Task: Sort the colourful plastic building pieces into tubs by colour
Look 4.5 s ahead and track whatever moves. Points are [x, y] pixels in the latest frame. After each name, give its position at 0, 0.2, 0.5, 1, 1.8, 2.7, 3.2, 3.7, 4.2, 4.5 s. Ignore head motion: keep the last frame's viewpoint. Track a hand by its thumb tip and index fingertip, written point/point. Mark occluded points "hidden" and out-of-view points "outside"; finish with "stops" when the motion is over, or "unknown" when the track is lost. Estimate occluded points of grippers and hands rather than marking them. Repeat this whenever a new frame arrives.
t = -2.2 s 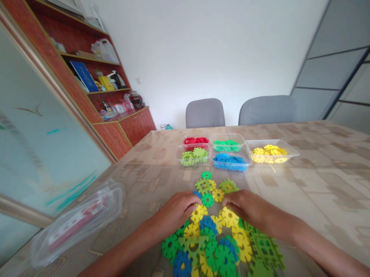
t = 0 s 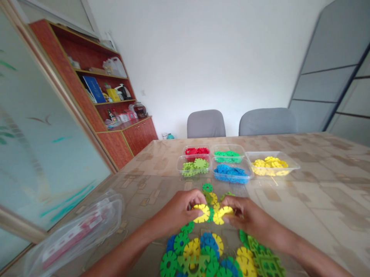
yellow snowflake disc: [202, 213] [211, 218] [220, 214] hidden hidden hidden hidden hidden hidden hidden
yellow snowflake disc: [223, 215] [222, 210] [226, 207] [264, 162] hidden hidden hidden hidden hidden hidden
yellow snowflake disc: [213, 199] [213, 199] [213, 199] [213, 199] [213, 199] [213, 199] [207, 196] [193, 248] [191, 242] [189, 245]
yellow snowflake disc: hidden hidden hidden hidden hidden [230, 209] [231, 209] [244, 248] [245, 266] [244, 266]
yellow snowflake disc: [192, 249] [192, 249] [192, 249] [192, 249] [192, 249] [192, 249] [192, 249] [186, 257] [192, 248] [194, 252]
yellow snowflake disc: [245, 258] [245, 258] [245, 258] [245, 258] [245, 258] [245, 258] [245, 258] [245, 258] [248, 276] [245, 276]
lime square lattice piece: [204, 199] [204, 199] [204, 199] [204, 199] [202, 208] [198, 216] stops
lime square lattice piece: [230, 200] [230, 200] [230, 200] [230, 200] [232, 206] [247, 212] stops
left hand: [202, 215]/[205, 211] [216, 218]/[209, 210] [221, 211]/[211, 207] [198, 205]/[200, 199] [204, 215]/[210, 204] [211, 206]/[218, 198] [206, 198]/[211, 196] [190, 256]/[201, 249] [191, 249]/[196, 245] [187, 268]/[194, 246]
right hand: [223, 219]/[229, 221] [222, 213]/[228, 214] [223, 211]/[225, 207] [272, 154]/[267, 153] [236, 206]/[231, 205] [244, 197]/[246, 206] [235, 213]/[231, 207] [249, 242]/[233, 246] outside/[233, 268] [257, 274]/[235, 263]

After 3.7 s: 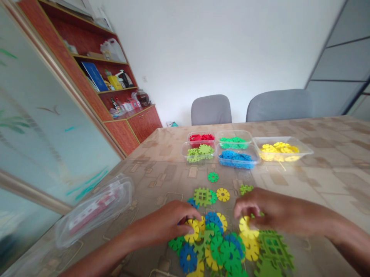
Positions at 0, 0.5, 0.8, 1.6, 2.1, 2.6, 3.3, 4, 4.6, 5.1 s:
yellow snowflake disc: [198, 224] [196, 219] [195, 222] [195, 193] [221, 182] [247, 151] hidden hidden hidden hidden
yellow snowflake disc: [247, 225] [247, 240] [246, 240] [243, 193] [239, 185] [278, 149] hidden hidden hidden hidden
yellow snowflake disc: [191, 232] [197, 224] [199, 228] [206, 198] [223, 185] hidden hidden hidden hidden hidden
yellow snowflake disc: [249, 237] [249, 249] [246, 249] [247, 205] [238, 191] [272, 153] hidden hidden hidden hidden
yellow snowflake disc: [223, 195] [223, 195] [223, 195] [223, 195] [223, 195] [223, 195] [223, 195] [223, 195] [229, 197] [254, 225]
lime square lattice piece: [202, 196] [202, 196] [202, 196] [202, 196] [202, 196] [202, 196] [202, 196] [202, 196] [202, 196] [196, 208]
left hand: [195, 230]/[205, 225] [196, 225]/[201, 221] [193, 240]/[199, 222] [199, 200]/[197, 196] [230, 186]/[222, 186] [247, 151]/[250, 149] [224, 191]/[228, 168] [223, 263]/[227, 221] [210, 187]/[217, 180] [204, 217]/[207, 203]
right hand: [252, 221]/[237, 223] [260, 252]/[235, 242] [259, 248]/[238, 238] [241, 202]/[241, 201] [235, 190]/[242, 192] [271, 149]/[277, 154] [280, 182]/[271, 173] [245, 225]/[233, 208] [231, 199]/[226, 197] [256, 224]/[251, 228]

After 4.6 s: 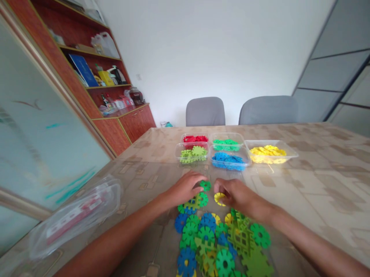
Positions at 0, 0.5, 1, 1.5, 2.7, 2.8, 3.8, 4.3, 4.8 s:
yellow snowflake disc: [220, 199] [244, 226] [222, 203] stops
lime square lattice piece: [193, 202] [188, 210] [190, 213] [204, 205] [198, 153] [200, 153] hidden hidden hidden
lime square lattice piece: [242, 196] [242, 196] [242, 196] [242, 196] [240, 194] [240, 193] [249, 188] [260, 226] [190, 150]
lime triangular lattice piece: [240, 220] [240, 220] [240, 220] [240, 220] [240, 220] [240, 220] [240, 220] [243, 222] [247, 225]
lime square lattice piece: [243, 239] [243, 239] [243, 239] [243, 239] [243, 239] [243, 239] hidden hidden [272, 232]
left hand: [203, 188]/[210, 182] [196, 220]/[199, 205] [196, 228]/[203, 201] [210, 214]/[216, 191] [195, 154]/[199, 153] [196, 157]/[202, 155] outside/[264, 249] [244, 253]/[247, 252] [189, 150]/[196, 148]
right hand: [222, 201]/[218, 199] [246, 226]/[241, 229] [240, 216]/[232, 208] [262, 237]/[235, 203] [254, 200]/[246, 202] [253, 200]/[245, 199] [254, 182]/[252, 191] [259, 214]/[255, 217] [257, 229]/[254, 215]

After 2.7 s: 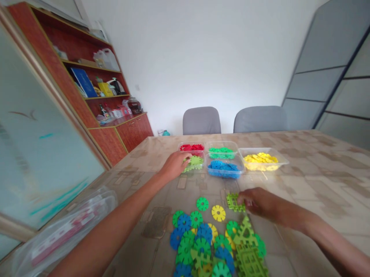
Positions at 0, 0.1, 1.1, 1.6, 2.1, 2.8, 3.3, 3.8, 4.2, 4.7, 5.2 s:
lime square lattice piece: [235, 202] [236, 202] [243, 196] [255, 236] [186, 160] hidden hidden hidden hidden hidden hidden
lime triangular lattice piece: [245, 230] [245, 230] [245, 230] [243, 233] [241, 235] [226, 198] [215, 188] [198, 179] [181, 159] hidden hidden
lime square lattice piece: [249, 259] [249, 259] hidden hidden [263, 239] [246, 206] [225, 199] [219, 182] [215, 171] [196, 157] [190, 160]
left hand: [191, 163]/[195, 162] [192, 166]/[198, 164] outside/[261, 260] [242, 266]/[244, 264] [184, 160]/[192, 157] [203, 180]/[207, 178] [211, 185]/[211, 182] [195, 175]/[195, 173] [183, 150]/[182, 151] [186, 158]/[187, 157] [189, 158]/[189, 157]
right hand: [249, 209]/[242, 210] [248, 208]/[241, 207] [248, 190]/[247, 199] [255, 223]/[251, 226] [252, 239]/[249, 224] [232, 190]/[231, 193] [225, 187]/[222, 183] unknown

